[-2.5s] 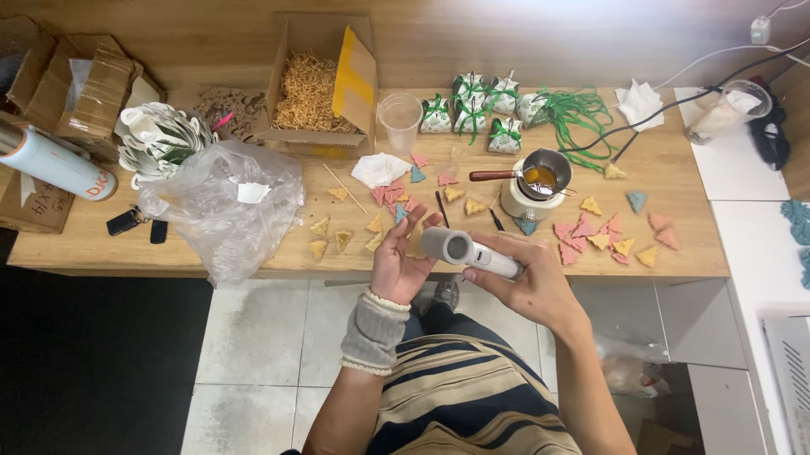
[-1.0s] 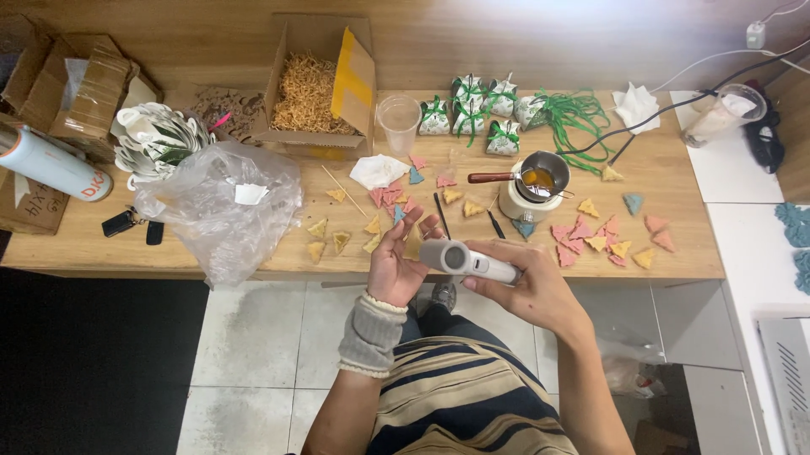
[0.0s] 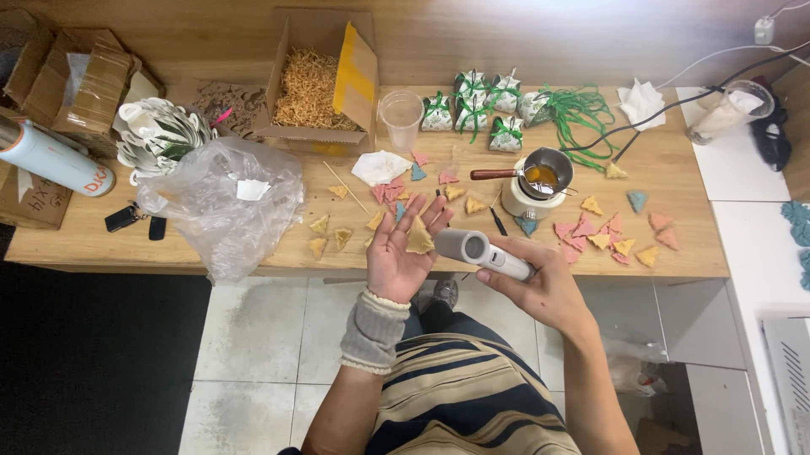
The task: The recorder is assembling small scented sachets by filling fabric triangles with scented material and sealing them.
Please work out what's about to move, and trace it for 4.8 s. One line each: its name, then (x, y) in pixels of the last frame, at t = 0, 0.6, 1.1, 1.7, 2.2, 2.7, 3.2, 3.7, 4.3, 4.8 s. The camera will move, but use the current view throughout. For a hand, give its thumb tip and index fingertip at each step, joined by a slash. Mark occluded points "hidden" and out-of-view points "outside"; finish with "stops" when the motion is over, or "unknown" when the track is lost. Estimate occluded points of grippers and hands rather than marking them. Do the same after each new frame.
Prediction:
left hand: (386, 212)/(423, 195) (406, 233)/(420, 199) (411, 226)/(424, 211) (386, 215)/(424, 213) (388, 216)/(424, 214) (390, 219)/(422, 200) (396, 220)/(421, 197) (388, 217)/(416, 197) stops

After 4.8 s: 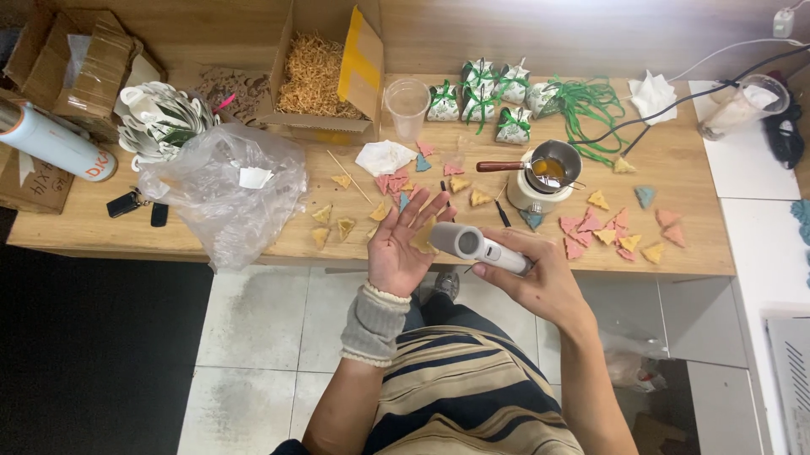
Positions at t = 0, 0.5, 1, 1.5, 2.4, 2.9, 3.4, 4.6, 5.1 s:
white and gray handheld blower: (481, 249) (485, 251) (486, 255) (479, 260) (483, 252) (482, 237) (462, 234) (453, 247) (454, 236)
yellow triangular piece: (424, 238) (427, 238) (427, 237) (425, 235) (425, 239) (424, 235) (411, 232) (403, 230) (416, 214)
left hand: (393, 208)/(426, 190) (395, 208)/(429, 191) (397, 208)/(432, 192) (396, 208)/(430, 192) (397, 210)/(428, 195) (398, 211)/(426, 191) (393, 206)/(424, 198) (383, 205)/(420, 222) (394, 220)/(415, 195)
right hand: (475, 275)/(475, 238) (478, 275)/(479, 237) (479, 275)/(478, 237) (476, 278)/(475, 240) (476, 278)/(474, 240) (474, 266)/(473, 222) (478, 262)/(442, 218) (463, 264)/(436, 224) (462, 261)/(436, 218)

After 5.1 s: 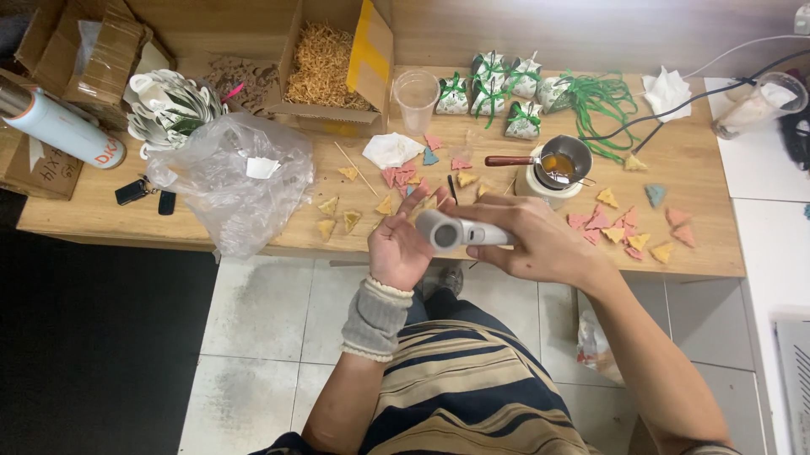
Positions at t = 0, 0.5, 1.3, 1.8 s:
white and gray handheld blower: (463, 233) (479, 214) (486, 216) (481, 239)
right hand: (471, 258)/(445, 213) (480, 243)/(459, 199) (488, 250)/(463, 209) (490, 261)/(460, 218)

